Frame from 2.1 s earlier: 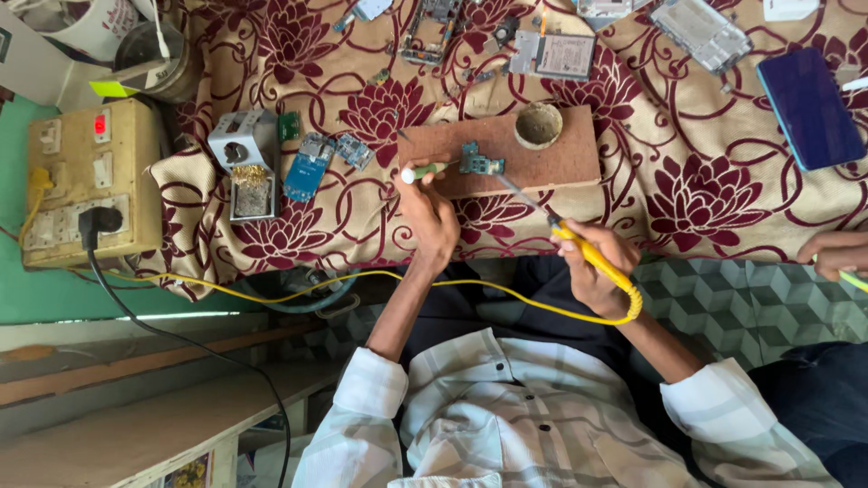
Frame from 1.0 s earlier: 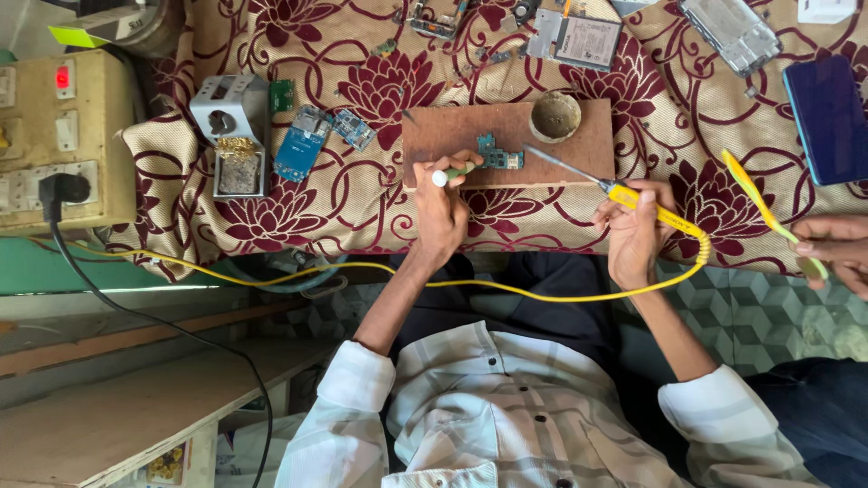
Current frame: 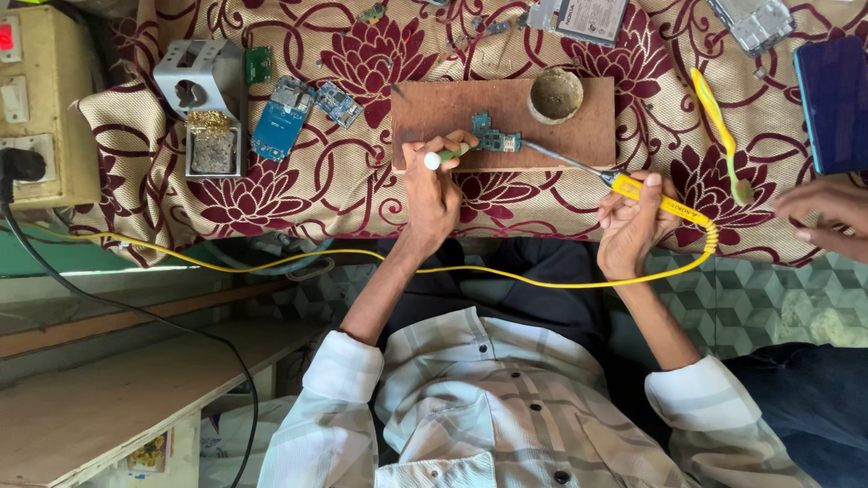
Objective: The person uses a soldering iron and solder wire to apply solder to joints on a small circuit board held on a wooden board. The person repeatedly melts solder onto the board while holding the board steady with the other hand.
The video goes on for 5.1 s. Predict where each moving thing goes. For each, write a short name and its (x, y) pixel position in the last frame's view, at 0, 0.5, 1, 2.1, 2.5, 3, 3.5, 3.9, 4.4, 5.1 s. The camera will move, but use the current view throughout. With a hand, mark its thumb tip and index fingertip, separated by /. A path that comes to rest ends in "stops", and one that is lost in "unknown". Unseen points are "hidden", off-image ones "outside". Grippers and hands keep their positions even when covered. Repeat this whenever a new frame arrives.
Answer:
yellow soldering iron: (624, 186) (623, 187) (623, 187) (603, 107) (602, 87) (605, 91) (643, 164) (655, 139) (654, 152) (646, 142)
green screwdriver with white cap: (449, 155) (451, 155) (449, 153) (453, 146) (450, 146) (451, 141) (442, 141) (453, 116) (441, 113) (453, 119)
left hand: (442, 168)/(453, 143) (442, 166)/(453, 143) (441, 165)/(453, 143) (443, 169)/(455, 138) (443, 165)/(455, 136) (438, 163)/(452, 130) (433, 161)/(445, 135) (445, 137)/(463, 112) (432, 124)/(444, 105) (442, 143)/(456, 116)
right hand: (657, 180)/(636, 182) (656, 181)/(638, 185) (645, 179)/(635, 190) (585, 95)/(616, 130) (598, 81)/(622, 97) (595, 74)/(621, 86) (647, 176)/(659, 157) (671, 149)/(675, 132) (661, 160)/(670, 142) (661, 152)/(663, 136)

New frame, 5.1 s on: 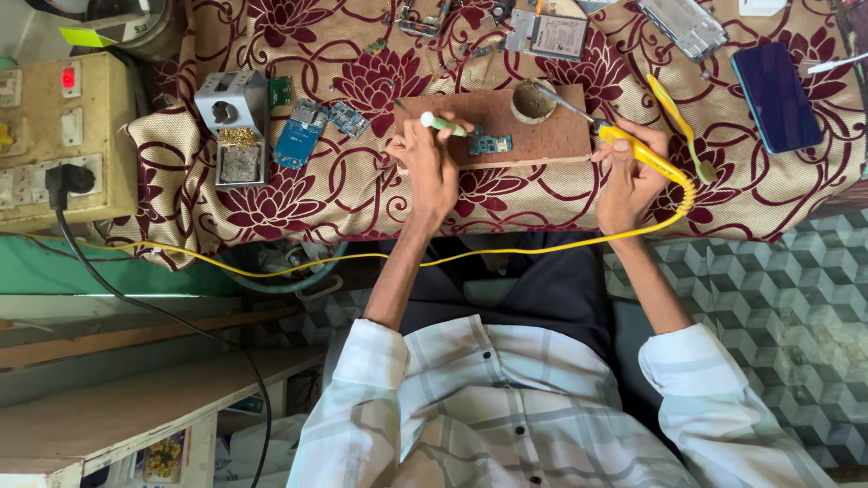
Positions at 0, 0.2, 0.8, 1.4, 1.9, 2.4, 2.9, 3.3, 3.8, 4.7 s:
yellow soldering iron: (610, 134) (618, 137) (593, 130) (610, 156) (613, 147) (612, 159) (612, 161) stops
green screwdriver with white cap: (446, 126) (435, 133) (437, 137) (436, 135) (437, 132) (437, 136) stops
left hand: (438, 148)/(448, 123) (430, 146)/(440, 126) (435, 153)/(441, 129) (431, 151)/(436, 131) (434, 154)/(441, 134) (432, 150)/(443, 131) (431, 154)/(442, 136) (431, 155)/(443, 140) stops
right hand: (623, 140)/(624, 129) (632, 135)/(629, 129) (593, 123)/(594, 122) (630, 155)/(617, 151) (638, 148)/(626, 149) (638, 152)/(624, 154) (637, 153)/(623, 158) (636, 153)/(620, 157) (625, 149)/(619, 161) (632, 153)/(621, 161)

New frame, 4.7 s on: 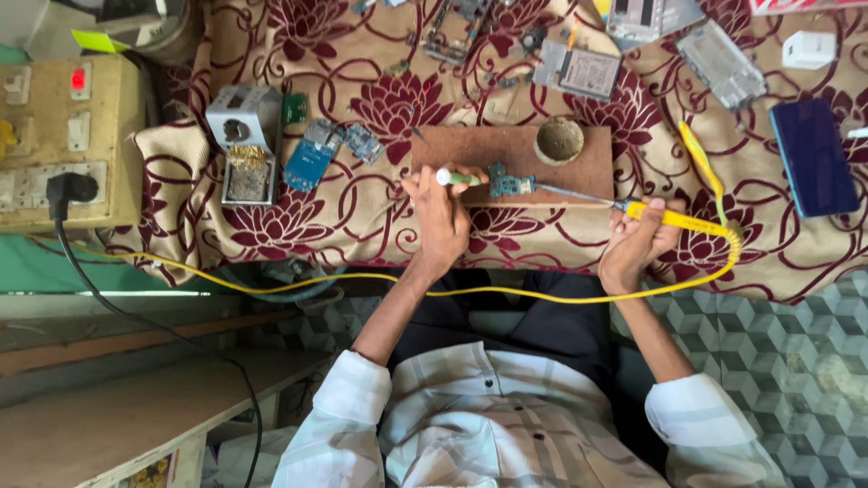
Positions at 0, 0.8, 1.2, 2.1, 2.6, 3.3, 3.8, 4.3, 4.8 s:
yellow soldering iron: (635, 209) (635, 211) (635, 213) (611, 195) (606, 179) (616, 183) (618, 178) (612, 182) (608, 184)
right hand: (663, 200)/(650, 207) (658, 203)/(649, 215) (656, 201)/(652, 212) (602, 181)/(613, 199) (583, 163)/(602, 189) (602, 162)/(615, 192) (602, 160)/(615, 190) (595, 167)/(609, 189) (593, 166)/(607, 187)

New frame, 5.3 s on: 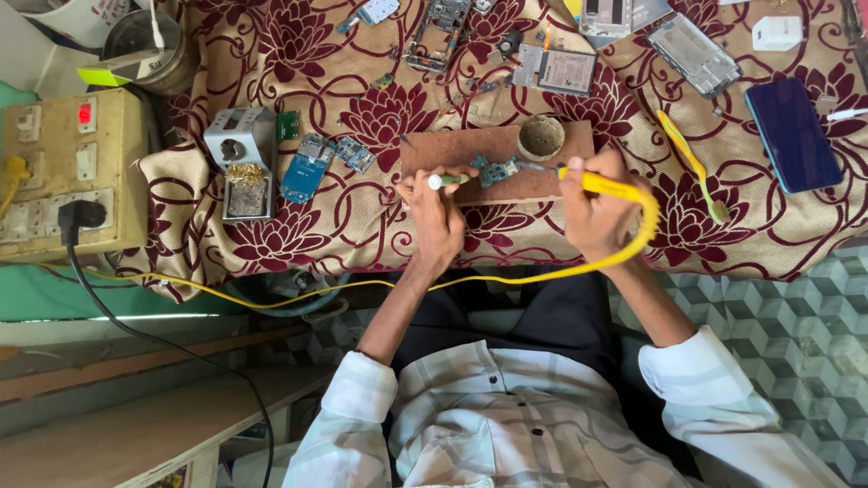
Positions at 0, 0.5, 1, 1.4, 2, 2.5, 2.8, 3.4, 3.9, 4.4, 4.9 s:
yellow soldering iron: (583, 180) (579, 194) (588, 192) (580, 187) (673, 180) (635, 167) (619, 166) (624, 163) (617, 200) stops
green screwdriver with white cap: (450, 180) (451, 174) (456, 180) (478, 193) (468, 177) (467, 186) (469, 189) (477, 188) (467, 183) stops
left hand: (448, 195)/(458, 181) (448, 199)/(455, 175) (451, 199)/(462, 171) (471, 209)/(480, 177) (463, 197)/(467, 169) (465, 214)/(471, 180) (464, 216)/(476, 179) (466, 212)/(478, 181) (467, 209)/(474, 183) (462, 212)/(470, 180) (468, 218)/(469, 187)
right hand: (572, 161)/(587, 181) (568, 181)/(580, 193) (585, 178)/(593, 194) (572, 177)/(581, 184) (689, 189)/(688, 182) (645, 159)/(647, 163) (631, 154)/(633, 165) (639, 152)/(641, 160) (640, 204)/(626, 190) stops

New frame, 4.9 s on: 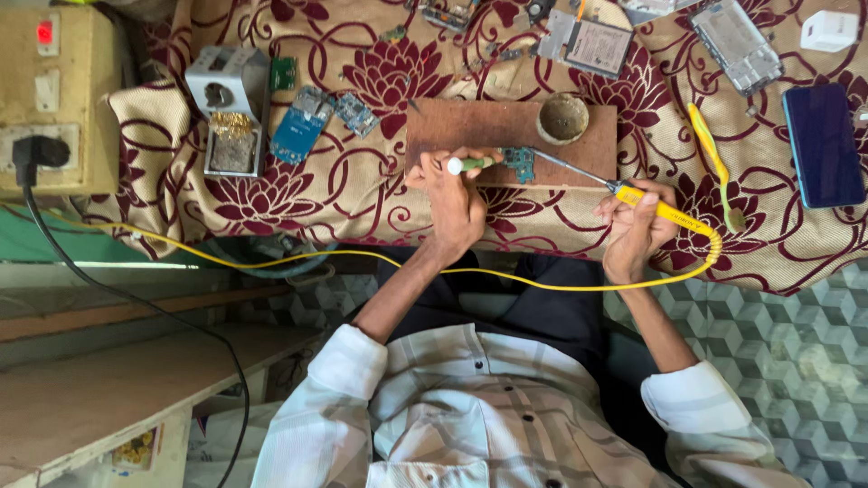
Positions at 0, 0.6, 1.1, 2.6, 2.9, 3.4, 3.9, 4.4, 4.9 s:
yellow soldering iron: (628, 195) (629, 196) (626, 197) (623, 195) (622, 193) (644, 198) (661, 187) (649, 173) (638, 166)
green screwdriver with white cap: (472, 164) (476, 166) (477, 167) (479, 166) (480, 167) (469, 160) (460, 164) stops
right hand: (651, 198)/(636, 188) (650, 198)/(634, 187) (649, 197)/(633, 187) (647, 196)/(630, 188) (644, 195)/(630, 187) (652, 212)/(659, 196) (695, 192)/(686, 178) (695, 176)/(662, 172) (682, 167)/(654, 162)

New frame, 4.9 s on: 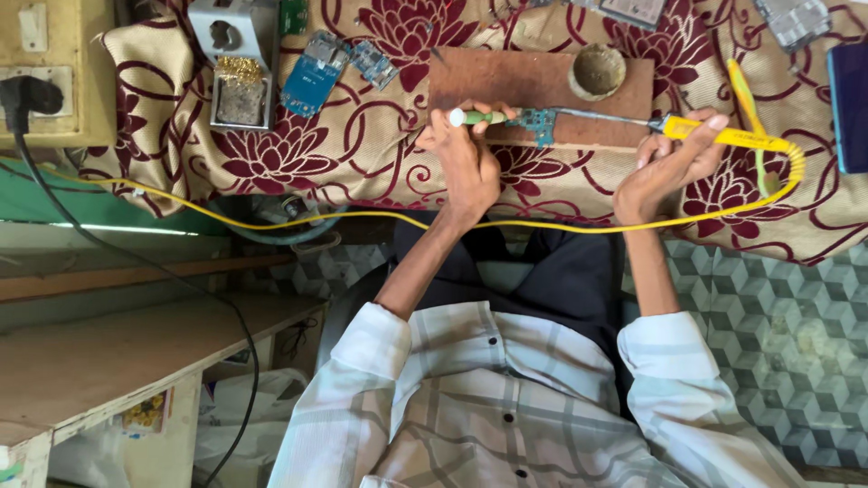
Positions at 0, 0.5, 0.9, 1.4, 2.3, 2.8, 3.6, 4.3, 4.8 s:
yellow soldering iron: (675, 127) (669, 125) (667, 129) (670, 126) (669, 125) (668, 120) (662, 120) (662, 118) (639, 94)
left hand: (480, 148)/(485, 116) (482, 142)/(484, 115) (479, 139)/(480, 111) (481, 143)/(484, 110) (482, 141)/(482, 105) (479, 138)/(481, 108) (475, 126)/(480, 107) (477, 143)/(480, 109) (479, 143)/(482, 108)
right hand: (726, 128)/(693, 124) (719, 126)/(688, 123) (716, 125)/(684, 124) (719, 124)/(684, 123) (717, 119)/(685, 118) (716, 114)/(685, 113) (708, 113)/(678, 121) (702, 106)/(682, 107) (653, 70)/(649, 84)

